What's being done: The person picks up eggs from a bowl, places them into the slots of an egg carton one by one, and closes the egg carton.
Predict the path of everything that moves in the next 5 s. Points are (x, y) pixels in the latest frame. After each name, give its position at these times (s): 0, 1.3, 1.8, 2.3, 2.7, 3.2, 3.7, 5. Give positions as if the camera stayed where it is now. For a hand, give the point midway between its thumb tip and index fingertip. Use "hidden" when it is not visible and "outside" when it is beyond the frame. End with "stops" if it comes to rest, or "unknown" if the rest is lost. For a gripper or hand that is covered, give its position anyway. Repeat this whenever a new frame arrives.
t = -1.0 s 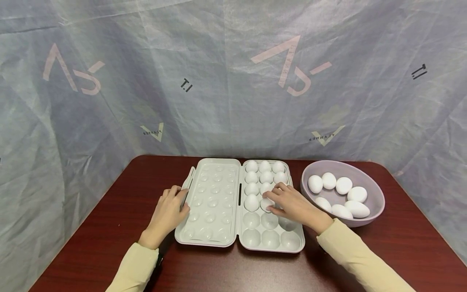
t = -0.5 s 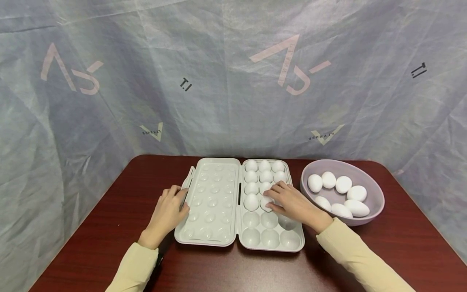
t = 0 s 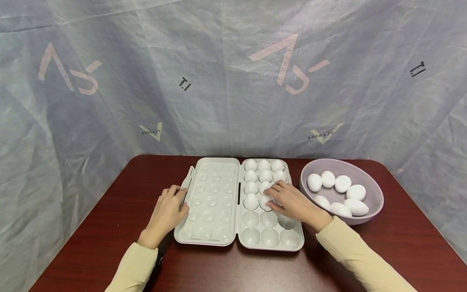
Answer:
white egg: (321, 203) (321, 203) (321, 203) (321, 203) (320, 201) (318, 200) (317, 199) (321, 189)
right hand: (266, 200) (302, 183) (318, 193) (321, 202) (322, 201) (320, 201) (318, 199) (320, 190)

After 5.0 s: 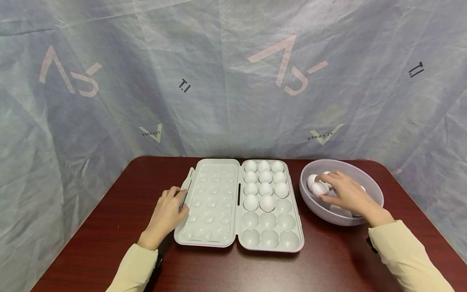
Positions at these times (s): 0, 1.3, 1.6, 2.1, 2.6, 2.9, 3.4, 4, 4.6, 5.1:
white egg: (320, 189) (290, 191) (286, 199) (284, 203) stops
right hand: (320, 190) (289, 192) (285, 199) (282, 205) (283, 206) (283, 204) (283, 202) (284, 198) (305, 185) (315, 183)

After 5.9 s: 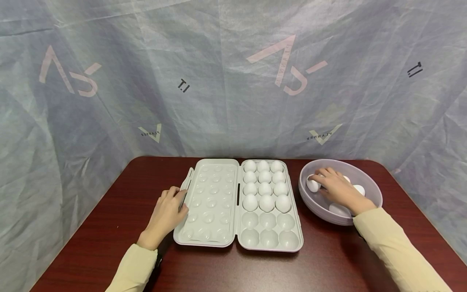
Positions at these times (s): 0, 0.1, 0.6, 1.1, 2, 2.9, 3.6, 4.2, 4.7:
white egg: (313, 183) (313, 183) (314, 186) (314, 185) (319, 181) (295, 180) (268, 199) (253, 214) (250, 219)
right hand: (314, 187) (314, 187) (312, 189) (313, 187) (318, 182) (294, 180) (268, 199) (253, 214) (249, 218)

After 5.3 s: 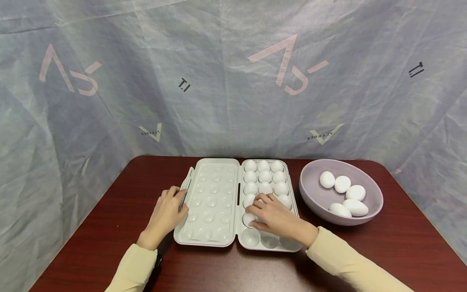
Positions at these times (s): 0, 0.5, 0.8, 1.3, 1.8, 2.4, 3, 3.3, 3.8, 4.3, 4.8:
white egg: (340, 210) (340, 210) (340, 210) (340, 210) (340, 210) (340, 210) (340, 210) (340, 210) (338, 209) (336, 207) (333, 201)
right hand: (249, 219) (248, 219) (248, 218) (251, 214) (273, 195) (310, 183) (329, 197) (332, 207) (333, 210) (331, 208) (329, 201)

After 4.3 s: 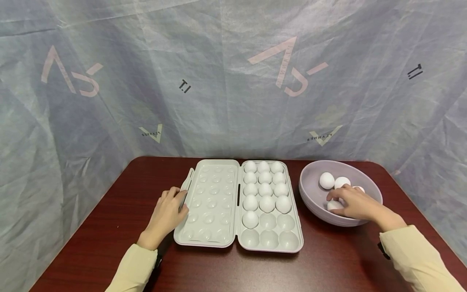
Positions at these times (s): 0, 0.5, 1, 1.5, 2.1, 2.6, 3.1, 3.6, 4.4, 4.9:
white egg: (336, 208) (332, 202) (328, 192) (321, 182) (298, 188) (279, 203) (270, 216) (268, 219) stops
right hand: (331, 209) (329, 202) (326, 192) (320, 183) (295, 187) (276, 204) (268, 217) stops

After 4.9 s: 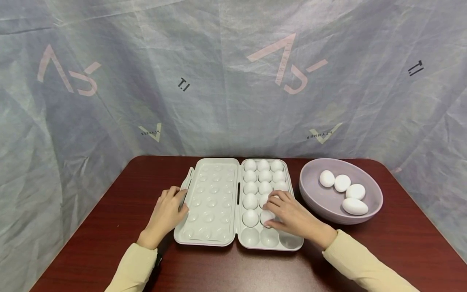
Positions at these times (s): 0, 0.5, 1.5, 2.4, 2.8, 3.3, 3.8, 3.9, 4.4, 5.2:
white egg: (355, 206) (355, 206) (355, 206) (355, 206) (352, 206) (351, 206) (345, 203) (343, 202) (339, 201) (336, 200)
right hand: (265, 218) (266, 217) (303, 190) (342, 200) (349, 205) (351, 207) (342, 203) (340, 203) (338, 202) (335, 201)

